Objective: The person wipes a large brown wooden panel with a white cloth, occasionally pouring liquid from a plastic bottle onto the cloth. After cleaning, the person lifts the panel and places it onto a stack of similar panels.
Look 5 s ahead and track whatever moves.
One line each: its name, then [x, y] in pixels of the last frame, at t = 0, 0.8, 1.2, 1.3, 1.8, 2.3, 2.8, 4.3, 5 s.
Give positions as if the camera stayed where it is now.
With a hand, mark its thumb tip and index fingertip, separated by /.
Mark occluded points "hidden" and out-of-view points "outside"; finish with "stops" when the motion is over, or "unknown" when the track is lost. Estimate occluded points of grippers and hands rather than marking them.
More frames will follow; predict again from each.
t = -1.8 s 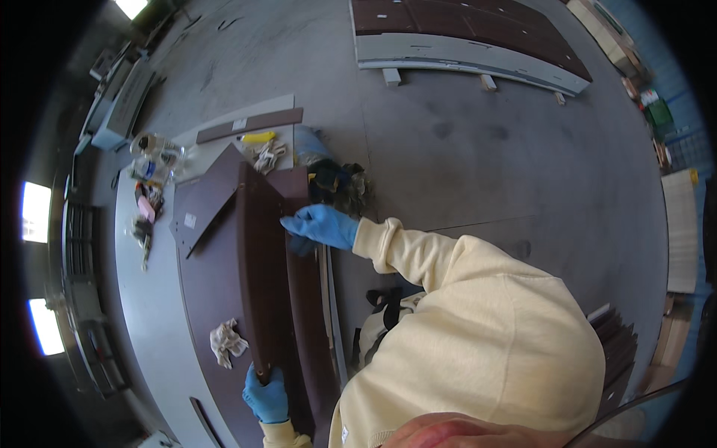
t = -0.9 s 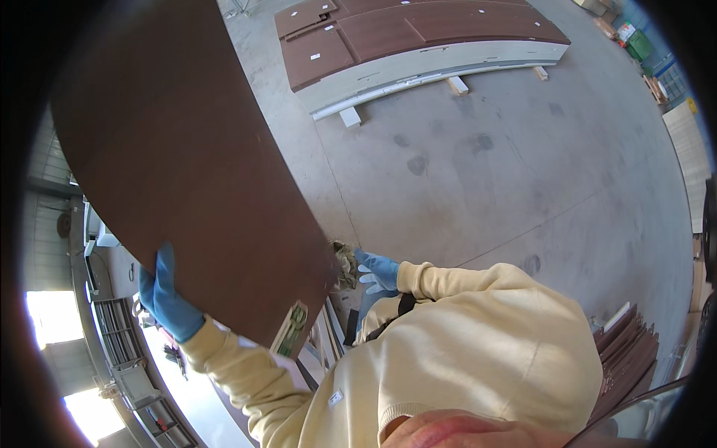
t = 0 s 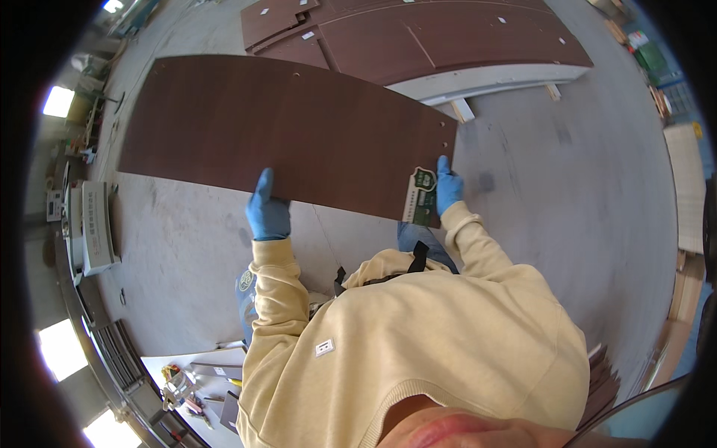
brown wooden panel with green sticker: [297, 132] [342, 93] [337, 96] [339, 95] [336, 103] [318, 101] [310, 105] stops
left hand: [267, 177]/[270, 168] [332, 116]/[337, 115] [336, 114]/[338, 117] [336, 116]/[338, 118] [340, 118]/[350, 127] [344, 115]/[350, 117] [301, 135]/[307, 140] [297, 129]/[294, 140] [277, 137]/[278, 149]
right hand: [440, 160]/[432, 172] [431, 61]/[437, 74] [412, 54]/[419, 66] [410, 56]/[416, 67] [404, 66]/[418, 73] [351, 70]/[346, 59] [329, 81]/[324, 67] [330, 76]/[327, 63] [332, 74]/[329, 62]

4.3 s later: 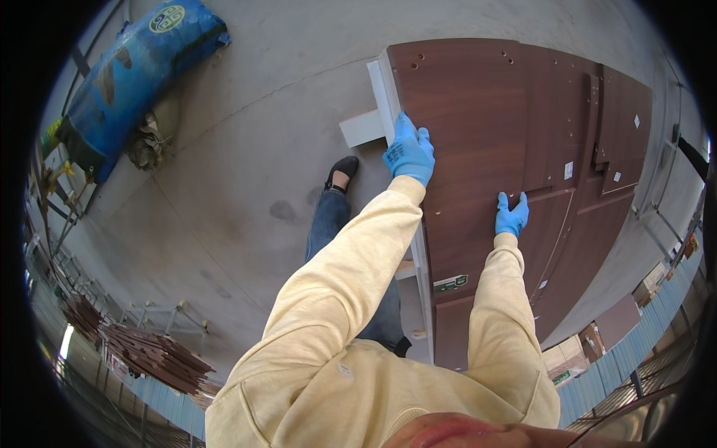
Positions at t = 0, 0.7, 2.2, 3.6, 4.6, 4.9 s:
brown wooden panel with green sticker: [468, 162] [471, 161] [469, 162] [471, 198] stops
left hand: [422, 131]/[403, 115] [418, 89]/[393, 79] [413, 90]/[393, 79] [434, 225]/[423, 217] [430, 250]/[425, 253] [433, 261]/[428, 265]
right hand: [500, 193]/[523, 192] [503, 193]/[524, 190] [503, 193]/[525, 188] [496, 220]/[519, 218] stops

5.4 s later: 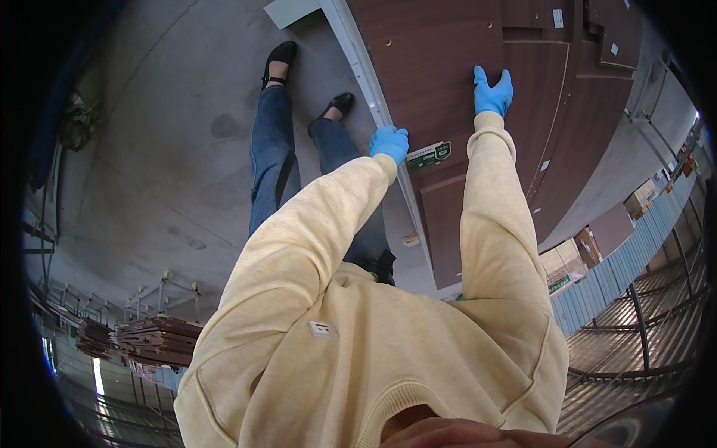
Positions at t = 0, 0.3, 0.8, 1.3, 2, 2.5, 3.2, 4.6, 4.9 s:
left hand: [404, 130]/[398, 136] [404, 130]/[398, 136] [365, 132]/[364, 135] [366, 151]/[363, 145] [356, 206]/[362, 183] [411, 215]/[441, 210] [407, 179]/[438, 175] [409, 189]/[435, 186] [409, 177]/[432, 173]

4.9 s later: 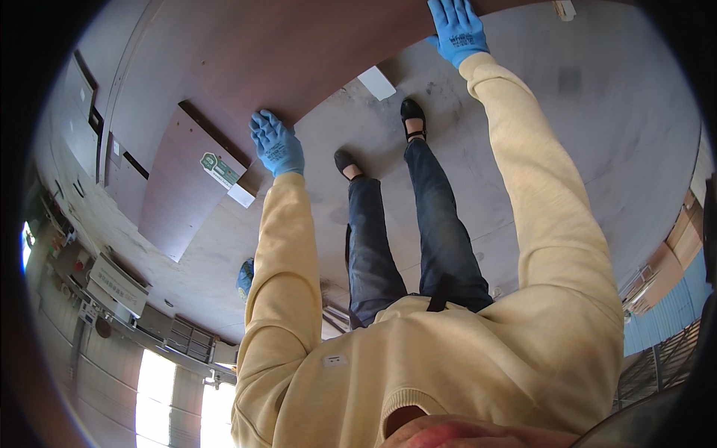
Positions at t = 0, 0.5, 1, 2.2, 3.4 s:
left hand: [287, 125]/[263, 110] [285, 133]/[260, 112] [427, 104]/[421, 60] unknown
right hand: [431, 38]/outside [437, 44]/[431, 14] [512, 179]/[521, 168] unknown

